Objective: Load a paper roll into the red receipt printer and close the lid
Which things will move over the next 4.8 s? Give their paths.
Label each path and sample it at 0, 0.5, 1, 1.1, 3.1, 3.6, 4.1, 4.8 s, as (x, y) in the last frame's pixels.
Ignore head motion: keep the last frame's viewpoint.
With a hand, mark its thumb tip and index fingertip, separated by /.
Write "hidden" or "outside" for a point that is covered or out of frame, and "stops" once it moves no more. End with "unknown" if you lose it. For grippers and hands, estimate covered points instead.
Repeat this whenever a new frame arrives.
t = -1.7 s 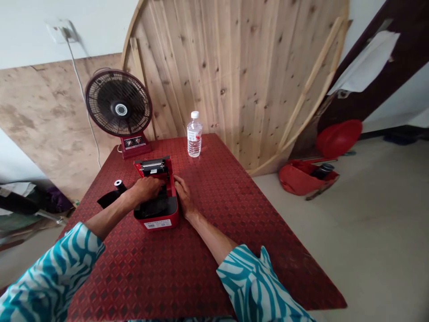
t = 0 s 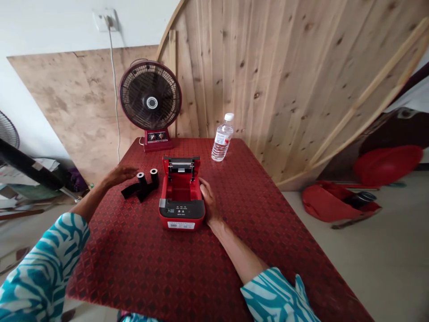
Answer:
black lid of red receipt printer: (181, 163) (181, 163) (181, 163) (181, 163) (181, 162) (180, 183) (182, 161) (182, 161)
black paper roll with white core: (142, 180) (138, 175) (182, 187) (184, 187) (182, 192) hidden hidden hidden
left hand: (139, 175)/(141, 171) (138, 178)/(140, 174) (183, 194)/(186, 184) (183, 193)/(186, 184) (179, 223)/(186, 215) (172, 218)/(179, 208) (158, 200)/(166, 196) (164, 200)/(164, 189)
right hand: (201, 185)/(197, 178) (201, 184)/(196, 178) (202, 184)/(196, 177) (202, 184)/(196, 177) (205, 166)/(199, 160) (200, 185)/(197, 185) (199, 185)/(198, 176) (202, 185)/(197, 178)

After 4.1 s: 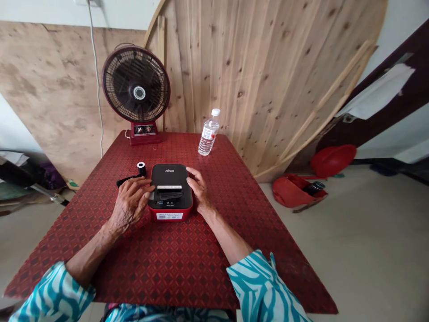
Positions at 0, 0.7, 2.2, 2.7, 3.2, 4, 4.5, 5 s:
black paper roll with white core: (141, 169) (141, 169) (141, 169) (141, 169) (141, 169) (143, 168) (160, 175) (176, 177)
black paper roll with white core: hidden hidden hidden (169, 173) (120, 168) hidden hidden (123, 174)

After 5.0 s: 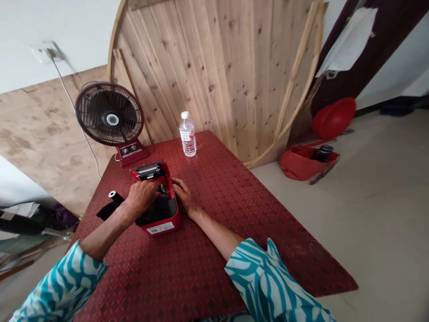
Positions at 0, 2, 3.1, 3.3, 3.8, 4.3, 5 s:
black lid of red receipt printer: (148, 170) (151, 185) (153, 191) stops
left hand: (157, 194)/(160, 188) (153, 231)/(155, 221) (131, 208)/(134, 198) (136, 210)/(139, 199) (140, 211)/(143, 196) (140, 212)/(141, 194) (140, 213)/(144, 198)
right hand: (174, 185)/(169, 179) (172, 171)/(167, 179) (175, 186)/(172, 178) stops

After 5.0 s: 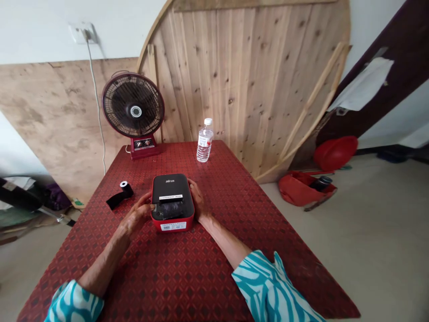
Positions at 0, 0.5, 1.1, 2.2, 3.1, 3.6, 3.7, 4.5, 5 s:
black lid of red receipt printer: (170, 187) (170, 182) (169, 164) stops
black paper roll with white core: hidden hidden (170, 196) (173, 184) (145, 177) stops
black paper roll with white core: (126, 189) (126, 189) (126, 189) (126, 189) (126, 189) (127, 187) (126, 187) (171, 189) (169, 194)
left hand: (154, 206)/(157, 192) (154, 204)/(156, 192) (153, 202)/(154, 190) (170, 188)/(174, 173) (134, 172)/(133, 169) (126, 190)/(128, 187) (125, 188)/(126, 186) (171, 192)/(172, 186) (174, 189)/(175, 187)

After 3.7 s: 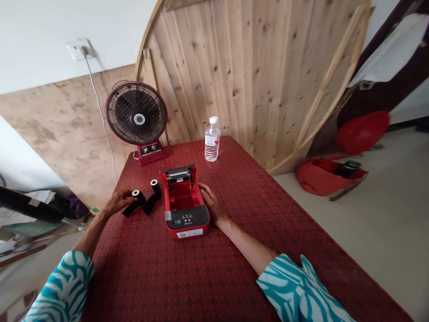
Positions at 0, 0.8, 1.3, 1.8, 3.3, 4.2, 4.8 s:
black lid of red receipt printer: (178, 172) (178, 172) (178, 172) (178, 172) (182, 194) stops
black paper roll with white core: (138, 197) (183, 196) (182, 202) (185, 203) stops
left hand: (138, 198)/(138, 195) (183, 199)/(184, 192) (186, 196)/(187, 193) (184, 205)/(184, 209) (184, 232)/(191, 223) (173, 236)/(176, 220) (155, 214)/(154, 204)
right hand: (201, 189)/(195, 184) (201, 189)/(194, 183) (200, 190)/(194, 183) (201, 189)/(194, 183) (197, 191)/(193, 183) (207, 172)/(200, 168) (206, 182)/(202, 179)

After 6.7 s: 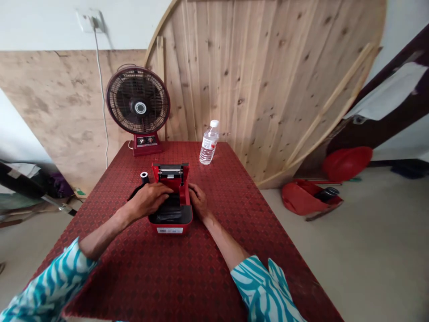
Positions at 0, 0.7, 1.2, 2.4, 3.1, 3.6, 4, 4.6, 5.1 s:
black paper roll with white core: (145, 178) (145, 178) (145, 178) (133, 174) (155, 188) (170, 197) stops
black paper roll with white core: (170, 199) (170, 196) (117, 182) (124, 192) stops
left hand: (167, 196)/(175, 195) (169, 199)/(176, 195) (118, 184)/(116, 176) (134, 178)/(134, 172) (170, 198)/(173, 193) (168, 195)/(172, 191) (168, 206)/(171, 206) (167, 211)/(170, 212) (167, 215)/(171, 216)
right hand: (188, 189)/(183, 185) (188, 190)/(183, 185) (189, 190)/(184, 186) (188, 190)/(182, 186) (188, 189)/(182, 185) (188, 189)/(182, 184) (189, 189)/(183, 185) (190, 189)/(185, 184) (193, 170)/(186, 167)

